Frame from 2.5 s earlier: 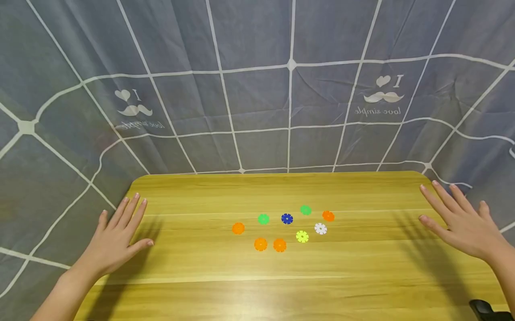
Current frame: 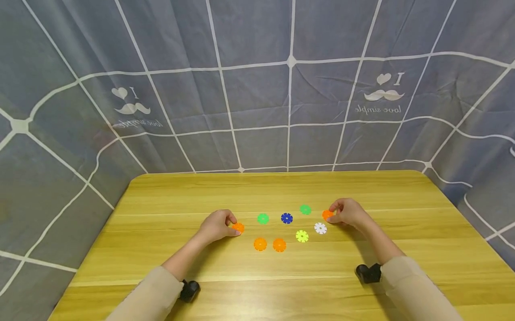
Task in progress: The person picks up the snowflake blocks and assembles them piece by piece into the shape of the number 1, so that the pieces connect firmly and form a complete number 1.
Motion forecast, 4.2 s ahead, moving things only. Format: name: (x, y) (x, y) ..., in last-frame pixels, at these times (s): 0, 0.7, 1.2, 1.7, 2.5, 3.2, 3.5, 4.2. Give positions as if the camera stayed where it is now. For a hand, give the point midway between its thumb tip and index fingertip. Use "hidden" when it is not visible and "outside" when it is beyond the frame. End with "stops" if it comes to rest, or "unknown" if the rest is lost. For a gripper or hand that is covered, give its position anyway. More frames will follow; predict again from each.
orange snowflake block: (238, 228) (239, 230) (240, 228) (239, 227) (259, 229) (269, 235) (269, 237) (267, 241)
orange snowflake block: (327, 215) (327, 215) (324, 214) (316, 214) (295, 217) (282, 226) (280, 228) (276, 236)
left hand: (235, 230) (237, 231) (237, 230) (237, 229) (259, 232) (269, 235) (269, 235) (266, 239)
right hand: (327, 217) (326, 216) (323, 213) (314, 214) (293, 218) (278, 226) (276, 230) (273, 240)

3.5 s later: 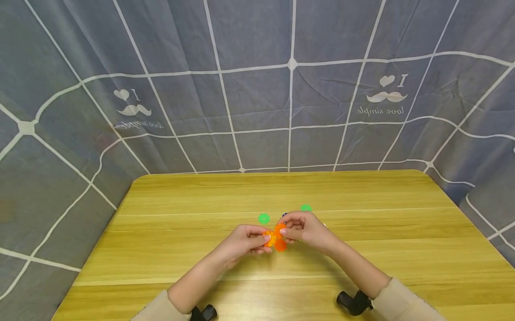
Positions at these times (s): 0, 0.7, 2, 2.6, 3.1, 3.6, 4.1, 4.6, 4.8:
orange snowflake block: (270, 239) (267, 244) (265, 248) stops
orange snowflake block: (280, 231) (276, 238) (273, 240) (270, 243) (270, 241) (268, 239) stops
right hand: (276, 232) (273, 242) (268, 240) (266, 243) (277, 233) (303, 219) (315, 222) (316, 227) (316, 229)

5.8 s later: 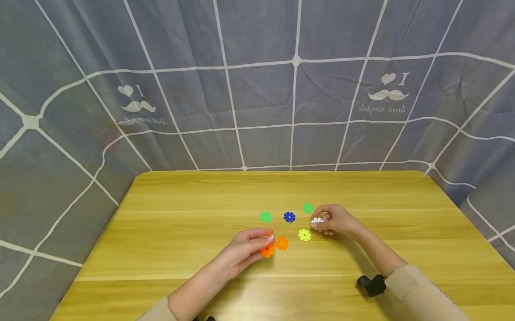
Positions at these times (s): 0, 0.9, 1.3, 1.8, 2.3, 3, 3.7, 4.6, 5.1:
white snowflake block: (317, 223) (283, 224) (281, 228) (277, 225) (276, 225) (276, 228) (276, 232) stops
right hand: (309, 225) (278, 221) (275, 225) (273, 226) (272, 224) (273, 225) (273, 229) (283, 227) (300, 228)

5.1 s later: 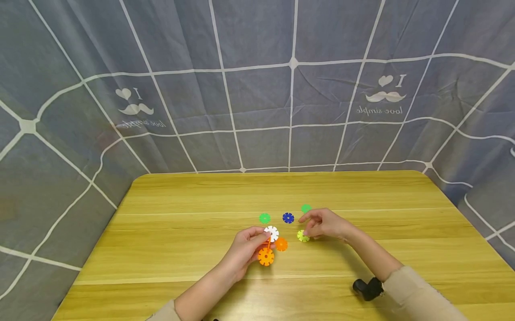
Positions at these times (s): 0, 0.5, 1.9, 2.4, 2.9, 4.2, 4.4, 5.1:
yellow-green snowflake block: (303, 235) (303, 236) (296, 222) (289, 217) (283, 217) (274, 222) stops
right hand: (299, 230) (301, 236) (293, 222) (287, 217) (280, 217) (271, 221) stops

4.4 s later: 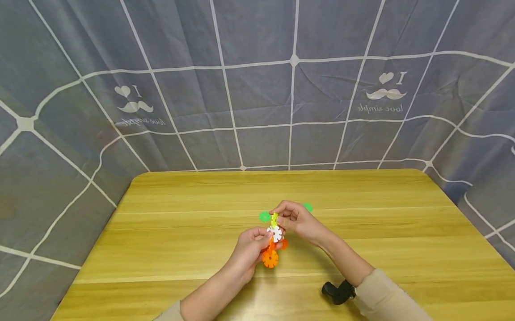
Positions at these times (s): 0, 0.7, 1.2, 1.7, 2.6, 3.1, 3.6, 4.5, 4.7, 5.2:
orange snowflake block: (270, 259) (273, 259) (271, 258) (271, 263) (276, 265) stops
orange snowflake block: (272, 245) (274, 245) (274, 246) (274, 250) (277, 253) stops
white snowflake block: (275, 234) (277, 234) (278, 234) (278, 238) (279, 240) (276, 241) stops
right hand: (270, 219) (273, 221) (275, 221) (275, 223) (278, 223) (298, 212) (308, 206) (308, 206) (307, 206) (304, 208)

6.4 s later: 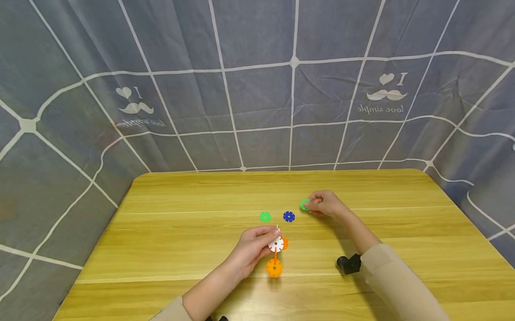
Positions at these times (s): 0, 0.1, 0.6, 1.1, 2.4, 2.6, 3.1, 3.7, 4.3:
orange snowflake block: (274, 267) (274, 268) (276, 269) (277, 268) (272, 274) (270, 276) (263, 279) (261, 280) (258, 280)
orange snowflake block: (275, 255) (275, 256) (277, 256) (279, 255) (275, 262) (273, 263) (267, 266) (265, 266) (262, 267)
white snowflake block: (276, 243) (276, 244) (277, 245) (279, 244) (278, 250) (277, 253) (270, 255) (268, 256) (266, 257)
yellow-green snowflake block: (278, 229) (277, 230) (280, 230) (281, 229) (280, 238) (279, 240) (273, 242) (271, 243) (269, 244)
green snowflake block: (305, 205) (303, 205) (292, 210) (283, 215) (281, 226) (280, 229) (274, 232) (272, 234) (270, 234)
left hand: (276, 231) (275, 231) (278, 230) (279, 230) (281, 237) (279, 239) (273, 240) (270, 241) (268, 244)
right hand: (304, 206) (303, 206) (289, 208) (279, 211) (276, 223) (275, 226) (269, 227) stops

